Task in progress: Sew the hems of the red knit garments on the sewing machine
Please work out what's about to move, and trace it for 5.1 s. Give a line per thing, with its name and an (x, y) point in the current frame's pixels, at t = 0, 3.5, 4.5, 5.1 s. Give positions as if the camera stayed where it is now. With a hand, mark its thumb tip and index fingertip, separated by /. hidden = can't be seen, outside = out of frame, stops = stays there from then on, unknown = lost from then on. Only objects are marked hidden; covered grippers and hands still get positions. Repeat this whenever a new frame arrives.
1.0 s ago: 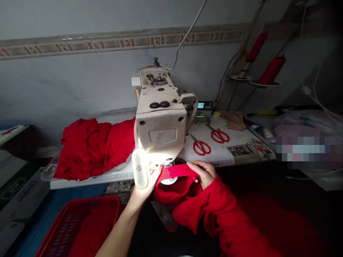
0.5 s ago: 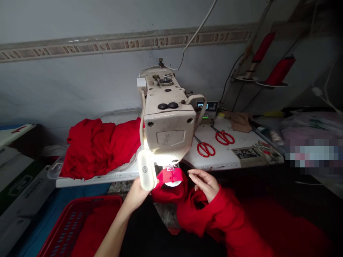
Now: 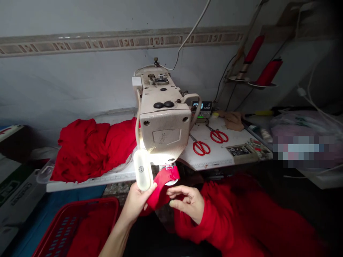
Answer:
red knit garment: hidden hidden (132, 181) (168, 220)
left hand: (156, 184)/(153, 192) (134, 168)/(138, 170) (148, 210)/(145, 211) (160, 220)/(157, 222)

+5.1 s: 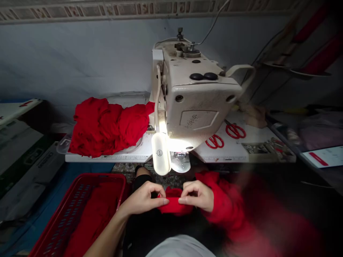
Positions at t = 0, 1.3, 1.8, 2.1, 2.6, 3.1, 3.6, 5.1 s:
red knit garment: (176, 203) (182, 189) (188, 179) (186, 179) (167, 177) (187, 201) (186, 204) (189, 181)
left hand: (169, 202)/(165, 203) (171, 167)/(170, 174) unknown
right hand: (179, 202)/(182, 205) (194, 167)/(194, 174) (200, 155)/(199, 161) (198, 160)/(197, 164) (181, 182)/(181, 187) (182, 201)/(188, 212) (188, 193)/(189, 197) (197, 159)/(196, 166)

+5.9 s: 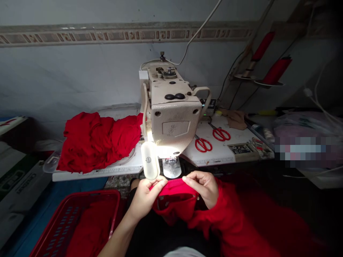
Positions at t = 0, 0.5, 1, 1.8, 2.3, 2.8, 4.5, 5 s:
red knit garment: (177, 200) (178, 185) (178, 184) (169, 204) (175, 214) (185, 192) (174, 192) (178, 182)
right hand: (184, 177)/(184, 185) (185, 163)/(186, 169) (186, 162)/(185, 169) (165, 203)/(165, 206) (180, 193)/(183, 199) (193, 174)/(195, 179) (182, 171)/(184, 179) (187, 160)/(187, 166)

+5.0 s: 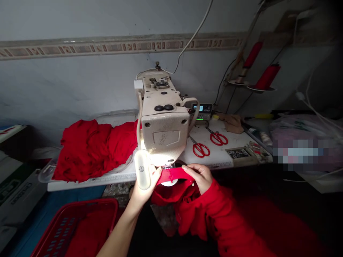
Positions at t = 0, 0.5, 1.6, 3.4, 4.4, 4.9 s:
red knit garment: (175, 190) (168, 192) (175, 226) (170, 197) hidden hidden
right hand: (183, 167)/(184, 173) (185, 177)/(184, 177) (174, 234)/(181, 234) (184, 174)/(186, 182) unknown

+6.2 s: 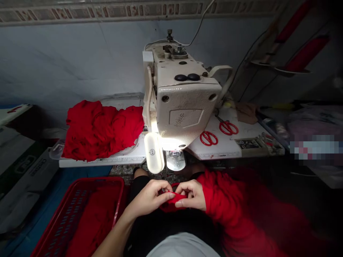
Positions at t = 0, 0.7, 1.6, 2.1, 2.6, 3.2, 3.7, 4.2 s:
red knit garment: (175, 198) (174, 195) (175, 192) (177, 177) (175, 178) (162, 180) (179, 208) (178, 193)
left hand: (173, 193)/(171, 197) (164, 182)/(171, 176) (168, 168)/(166, 172) unknown
right hand: (175, 200)/(178, 197) (181, 180)/(181, 186) (186, 164)/(186, 170) (189, 153)/(189, 159) (191, 158)/(190, 160) (168, 188)/(167, 175) (172, 219)/(183, 219) (184, 180)/(183, 185)

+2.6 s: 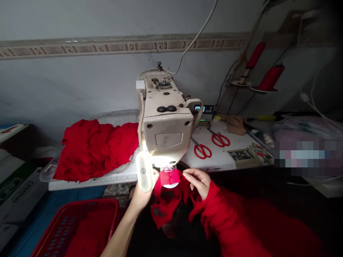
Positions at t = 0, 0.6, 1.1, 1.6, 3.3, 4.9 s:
red knit garment: (169, 196) (157, 199) (174, 231) (173, 213) (172, 195) hidden
left hand: (159, 176)/(159, 176) (156, 189)/(154, 193) (175, 229)/(175, 217) (165, 201)/(167, 195) (163, 176)/(161, 176) unknown
right hand: (185, 174)/(185, 175) (162, 208)/(162, 193) (168, 245)/(179, 244) (178, 198)/(178, 204) (176, 174)/(181, 181) (184, 169)/(179, 176)

